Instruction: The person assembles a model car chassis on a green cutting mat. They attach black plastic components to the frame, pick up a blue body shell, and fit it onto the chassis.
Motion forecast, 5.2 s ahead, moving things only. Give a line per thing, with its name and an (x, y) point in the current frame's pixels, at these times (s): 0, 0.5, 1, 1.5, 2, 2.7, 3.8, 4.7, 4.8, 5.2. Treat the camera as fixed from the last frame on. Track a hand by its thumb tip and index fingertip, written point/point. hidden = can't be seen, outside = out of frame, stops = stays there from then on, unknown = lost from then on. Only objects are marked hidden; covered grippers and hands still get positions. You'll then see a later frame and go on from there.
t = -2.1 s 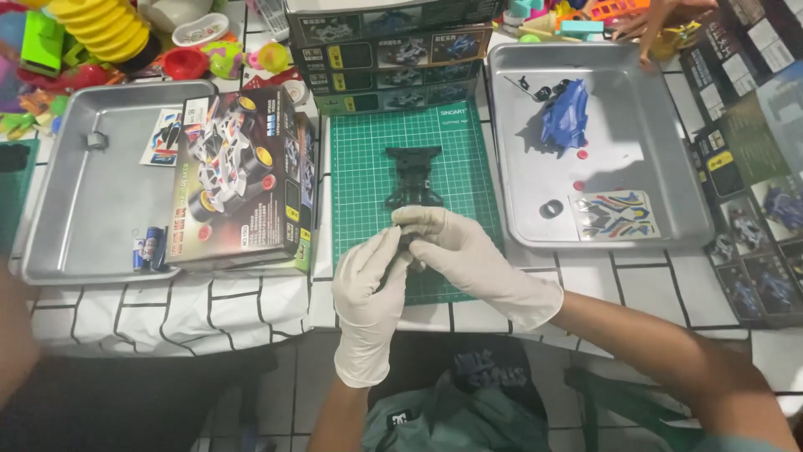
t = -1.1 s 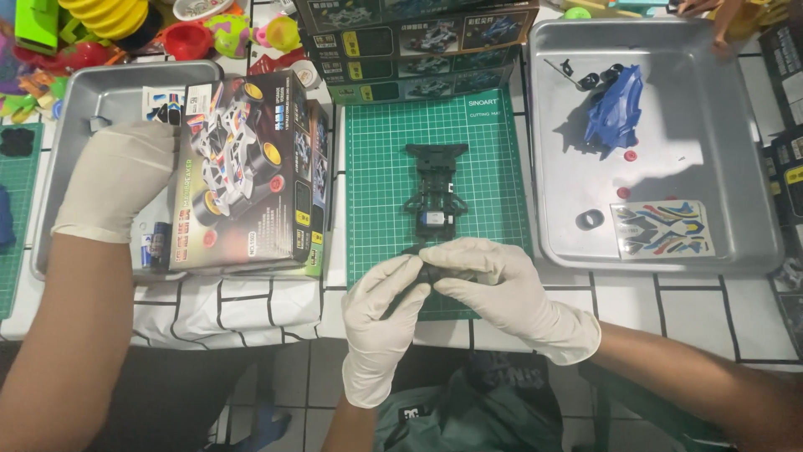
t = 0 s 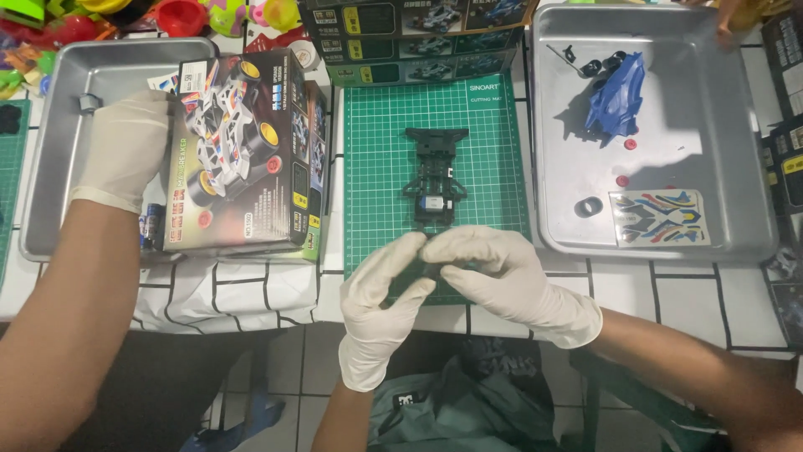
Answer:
black wheel with tire: (430, 269) (428, 294) (436, 316) (434, 302) (569, 225) (600, 202) (612, 36) hidden hidden hidden
left hand: (437, 278)/(412, 239) (434, 305)/(422, 285) (443, 329)/(436, 302) (436, 310)/(429, 292) (407, 335)/(408, 239) (418, 334)/(432, 281) (413, 324)/(427, 284) (428, 282)/(414, 262) (428, 279)/(415, 261) (432, 287)/(415, 267)
right hand: (438, 271)/(429, 252) (431, 312)/(419, 256) (437, 339)/(434, 304) (430, 320)/(441, 294) (565, 241)/(574, 203) (606, 216)/(593, 217) (605, 47)/(601, 27) (431, 273)/(424, 241) stops

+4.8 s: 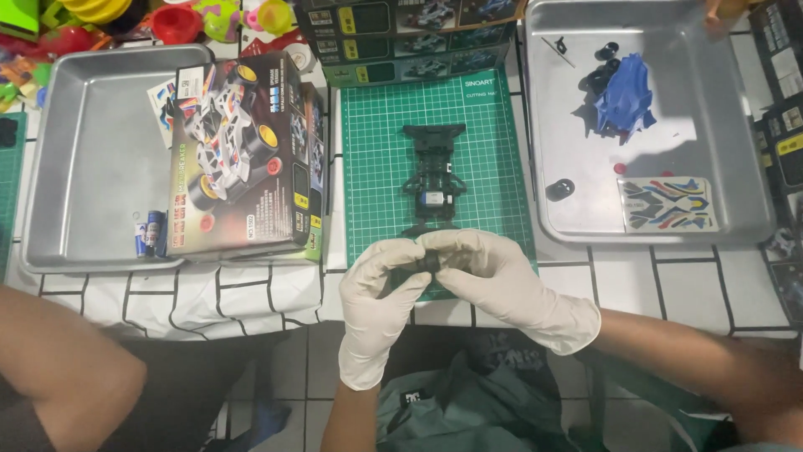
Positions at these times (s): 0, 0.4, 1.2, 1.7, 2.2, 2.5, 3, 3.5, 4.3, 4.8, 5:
black wheel with tire: (429, 261) (434, 263) (429, 274) (431, 275) (430, 272) (431, 279) (433, 281) (435, 271) (443, 292) (439, 281) (440, 281)
left hand: (434, 271)/(421, 253) (438, 278)/(420, 258) (434, 281)/(416, 266) (439, 282)/(419, 271) (434, 275)/(415, 262) (443, 288)/(418, 269) (439, 286)/(421, 274) (432, 282)/(414, 262) (441, 297)/(431, 283) (430, 287)/(426, 288) (428, 286)/(429, 286)
right hand: (434, 271)/(423, 238) (440, 270)/(425, 238) (436, 279)/(430, 258) (428, 277)/(423, 258) (432, 272)/(420, 248) (432, 284)/(421, 258) (433, 285)/(426, 260) (447, 267)/(436, 254) (448, 301)/(432, 278) (440, 295)/(424, 260) (440, 292)/(426, 264)

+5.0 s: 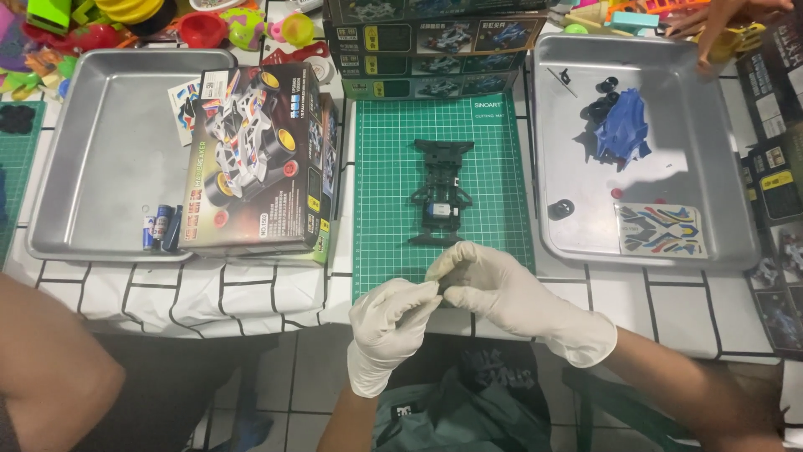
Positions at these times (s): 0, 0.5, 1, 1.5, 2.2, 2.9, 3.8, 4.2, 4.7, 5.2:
colorful sticker sheet: (660, 230) (660, 230) (660, 230) (660, 230) (660, 230) (660, 230) (660, 230) (652, 228) (687, 163) outside
black wheel with tire: (445, 288) (451, 280) (462, 264) (465, 262) (449, 312) (447, 312) (534, 251) (516, 179) hidden hidden
left hand: (434, 291)/(436, 291) (435, 286)/(442, 285) (424, 290)/(420, 285) (436, 294)/(395, 240) (454, 326)/(445, 300) (442, 323)/(441, 310) (416, 294)/(408, 252) (422, 294)/(421, 259) (425, 294)/(430, 263) (426, 292)/(432, 263)
right hand: (444, 299)/(431, 271) (443, 295)/(433, 266) (451, 277)/(446, 253) (456, 275)/(450, 243) (451, 334)/(462, 305) (451, 325)/(476, 316) (516, 261)/(511, 243) (662, 244)/(625, 198) (735, 162)/(719, 153) outside

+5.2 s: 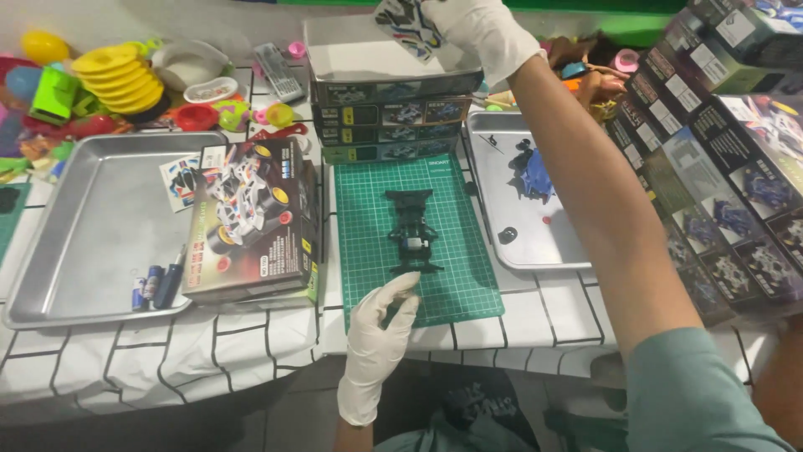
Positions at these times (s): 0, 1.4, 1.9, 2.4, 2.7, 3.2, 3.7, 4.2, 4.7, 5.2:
colorful sticker sheet: (409, 28) (404, 66) (404, 66) (404, 66) hidden hidden hidden hidden hidden hidden
black wheel with tire: hidden hidden hidden hidden hidden (486, 288) (486, 290) (481, 296) (475, 295) (504, 266)
thin metal axle: (491, 143) (491, 143) (475, 209) (454, 294) (434, 291) (467, 301) (470, 306) (470, 311) (466, 307) (493, 276)
left hand: (415, 299)/(416, 276) (406, 295)/(406, 274) (402, 293)/(403, 272) (458, 296)/(458, 291) (438, 291)/(445, 282) (454, 303)/(458, 299) (461, 311)/(466, 304) (458, 318)/(463, 307) (457, 314)/(463, 305) (449, 296)/(445, 260)
right hand: (420, 5)/(431, 4) (526, 138)/(518, 143) (512, 149)/(511, 155) (456, 319)/(454, 312) (475, 310)/(454, 293) (485, 296)/(479, 280) (493, 302)/(481, 284) (485, 309)/(482, 289) (482, 309)/(479, 288) (505, 279)/(504, 255)

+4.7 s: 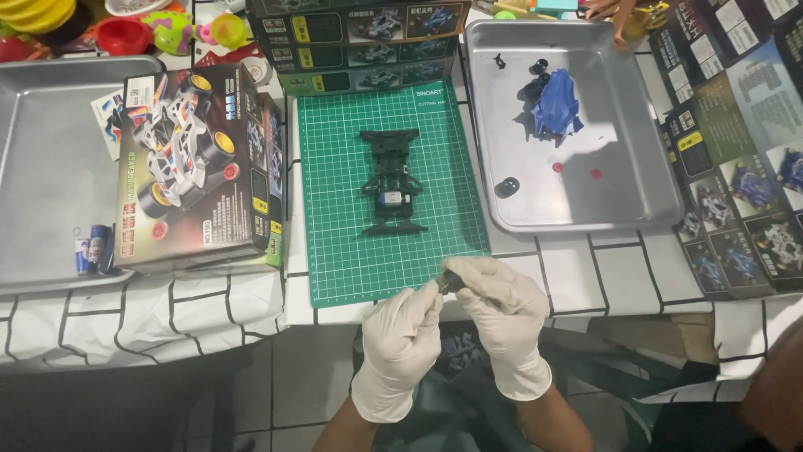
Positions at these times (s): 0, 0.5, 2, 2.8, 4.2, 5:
black model car chassis: (391, 183) (391, 183) (405, 230) (409, 229) (387, 237) (376, 241)
black wheel with tire: (450, 280) (492, 240) (461, 258) (438, 246) (438, 246) hidden
thin metal axle: (442, 288) (479, 247) (447, 248) (417, 232) stops
left hand: (432, 295)/(439, 284) (418, 280)/(417, 233) (414, 254)/(401, 213) (419, 256)/(401, 212) (382, 236)/(401, 225) (407, 259)/(403, 247)
right hand: (459, 294)/(457, 268) (493, 252)/(493, 225) (456, 258)/(460, 241) (507, 224)/(510, 201) (558, 81)/(560, 75) (411, 176)/(398, 169)

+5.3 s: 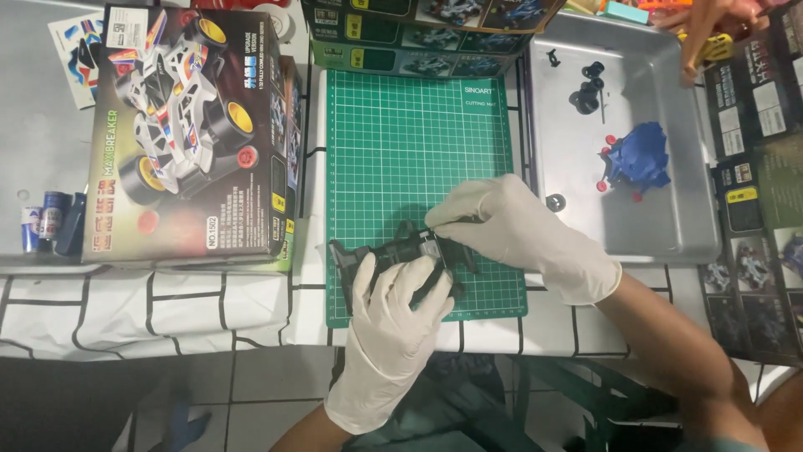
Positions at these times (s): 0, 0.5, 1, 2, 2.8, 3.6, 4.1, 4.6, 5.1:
black model car chassis: (399, 257) (400, 257) (399, 254) (417, 266) (416, 265) (420, 261) (420, 263) stops
black wheel with tire: hidden hidden hidden (461, 282) (470, 284) (479, 277) (472, 281) (469, 280) (461, 274)
left hand: (444, 290)/(445, 280) (449, 287)/(446, 275) (444, 291)/(439, 264) (439, 228)/(443, 231) (441, 224)/(428, 238) (450, 286)/(431, 219) (445, 296)/(437, 225) (443, 298)/(437, 226) (435, 298)/(437, 228)
right hand: (438, 229)/(426, 225) (437, 235)/(424, 232) (476, 274)/(459, 250) (472, 283)/(466, 270) (474, 286)/(478, 275) (466, 286)/(490, 268) (467, 290)/(481, 270) (464, 295)/(489, 277) (459, 283)/(479, 289)

